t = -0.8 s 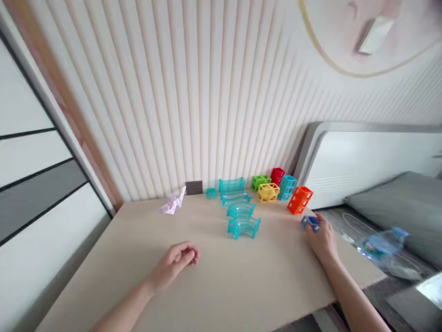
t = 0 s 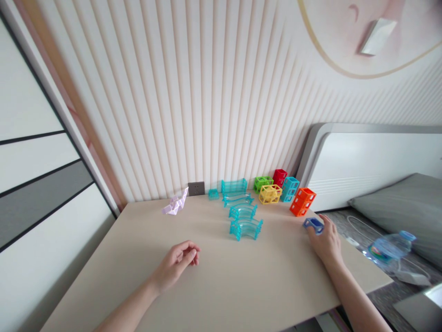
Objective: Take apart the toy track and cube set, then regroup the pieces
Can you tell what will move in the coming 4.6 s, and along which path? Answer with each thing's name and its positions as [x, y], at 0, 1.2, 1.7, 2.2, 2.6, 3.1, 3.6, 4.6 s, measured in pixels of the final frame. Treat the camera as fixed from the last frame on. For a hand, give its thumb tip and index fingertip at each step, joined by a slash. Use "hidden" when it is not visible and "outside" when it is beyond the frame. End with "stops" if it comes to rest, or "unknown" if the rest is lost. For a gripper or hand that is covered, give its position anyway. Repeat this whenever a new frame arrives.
purple and white snake twist puzzle: [176, 204] [174, 214] [175, 215] [188, 230] [184, 235] [184, 235] [188, 234] [190, 244]
left hand: [197, 250]/[200, 256] [169, 228]/[177, 223] [173, 231]/[170, 225] [178, 236]/[183, 229] [187, 254]/[192, 228] [177, 245]/[190, 231] [185, 246]/[196, 238] [194, 255]/[196, 260]
right hand: [310, 224]/[318, 214] [190, 259]/[178, 261] [200, 236]/[197, 230] [203, 234]/[204, 221] [203, 239]/[201, 224] [203, 242]/[196, 230] [205, 239]/[201, 224] [210, 233]/[209, 239]

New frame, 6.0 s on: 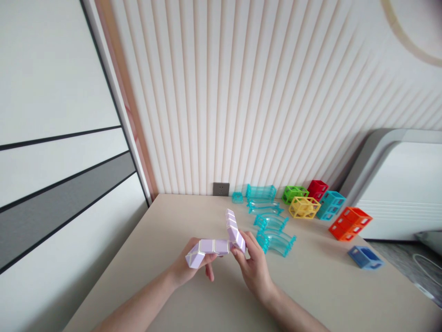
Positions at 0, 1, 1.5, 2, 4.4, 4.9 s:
purple and white snake twist puzzle: [220, 245] [221, 252] [224, 245] [228, 243] [218, 259] [219, 256]
left hand: [219, 254]/[221, 262] [218, 267]/[223, 246] [219, 250]/[224, 253] [214, 243]/[221, 243] unknown

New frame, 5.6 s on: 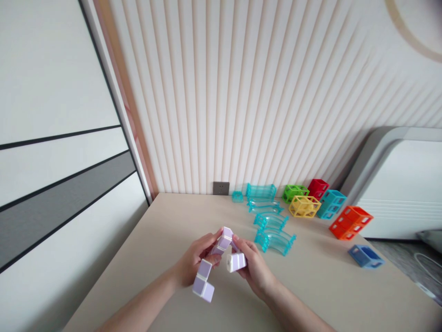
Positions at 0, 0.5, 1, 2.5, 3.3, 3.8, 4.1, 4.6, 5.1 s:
purple and white snake twist puzzle: [220, 251] [220, 249] [215, 261] [209, 247] [210, 249] [210, 250] [210, 246] [211, 241] [211, 240]
left hand: [220, 256]/[224, 230] [220, 256]/[223, 233] [208, 276]/[216, 267] [206, 236]/[214, 240] [207, 242]/[213, 245] [206, 239]/[214, 242] [208, 240]/[215, 244] [212, 252]/[215, 247] [211, 245]/[217, 244]
right hand: [234, 233]/[235, 255] [234, 234]/[238, 254] [228, 248]/[237, 264] [226, 247]/[219, 246] [225, 251]/[219, 244] [226, 252]/[220, 245] [226, 254]/[221, 243] stops

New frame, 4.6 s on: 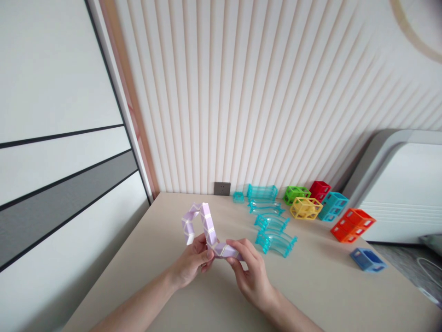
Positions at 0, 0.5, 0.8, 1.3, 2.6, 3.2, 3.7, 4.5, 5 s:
purple and white snake twist puzzle: [212, 241] [212, 240] [212, 239] [215, 240] [206, 245] [206, 235] [205, 238] [206, 234] [202, 229]
left hand: [213, 252]/[216, 247] [212, 245]/[218, 244] [211, 244]/[217, 244] [216, 247]/[217, 247] [216, 252]/[216, 245] [210, 239]/[211, 230] [215, 243]/[214, 235] [207, 233]/[208, 230] [211, 233]/[205, 223]
right hand: [229, 257]/[225, 244] [229, 255]/[224, 243] [230, 254]/[224, 242] [225, 256]/[225, 242] [224, 246]/[223, 264] [229, 240]/[226, 256] [225, 245]/[219, 263] [229, 242]/[221, 235] [226, 245]/[217, 258]

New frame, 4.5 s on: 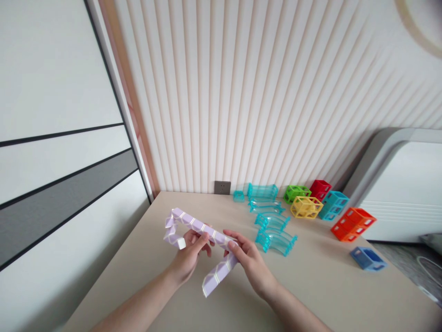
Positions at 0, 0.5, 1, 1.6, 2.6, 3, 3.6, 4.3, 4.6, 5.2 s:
purple and white snake twist puzzle: [207, 232] [202, 228] [202, 229] [204, 230] [206, 231] [206, 231] [208, 233] [204, 235] [206, 240] [198, 227]
left hand: [208, 231]/[208, 229] [211, 232]/[205, 222] [209, 230]/[204, 227] [212, 232]/[207, 229] [208, 232]/[204, 228] [207, 231]/[205, 228] [207, 234]/[206, 228] [211, 239]/[207, 227] [216, 249]/[212, 239] [209, 231]/[204, 228]
right hand: [229, 240]/[221, 233] [226, 243]/[217, 257] [224, 245]/[224, 261] [221, 262]/[236, 271] [229, 242]/[222, 257] [230, 240]/[219, 254] [233, 238]/[224, 255] [225, 249]/[218, 259] [227, 248]/[216, 274] [224, 249]/[220, 242]

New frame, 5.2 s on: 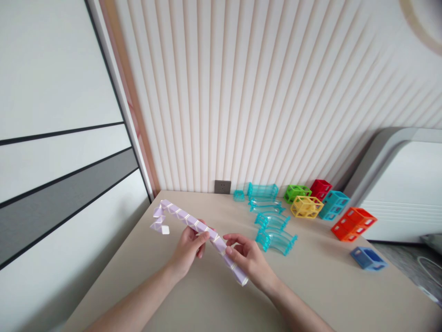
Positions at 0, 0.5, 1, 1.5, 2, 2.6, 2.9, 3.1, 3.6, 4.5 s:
purple and white snake twist puzzle: [198, 226] [195, 223] [195, 222] [196, 224] [197, 242] [203, 248] [198, 241] [196, 231] [195, 233] [194, 236]
left hand: [209, 231]/[204, 228] [207, 228]/[204, 226] [207, 227]/[205, 224] [205, 226]/[201, 223] [198, 219]/[204, 218] [208, 237]/[222, 242] [201, 224]/[218, 226] [200, 223]/[212, 221] [208, 231]/[212, 222] [209, 234]/[213, 224]
right hand: [224, 248]/[220, 241] [224, 247]/[215, 246] [220, 251]/[217, 255] [215, 266]/[213, 252] [226, 245]/[219, 243] [243, 226]/[239, 219] [242, 226]/[237, 237] [239, 228]/[235, 238] [234, 234]/[233, 237] [240, 229]/[233, 241]

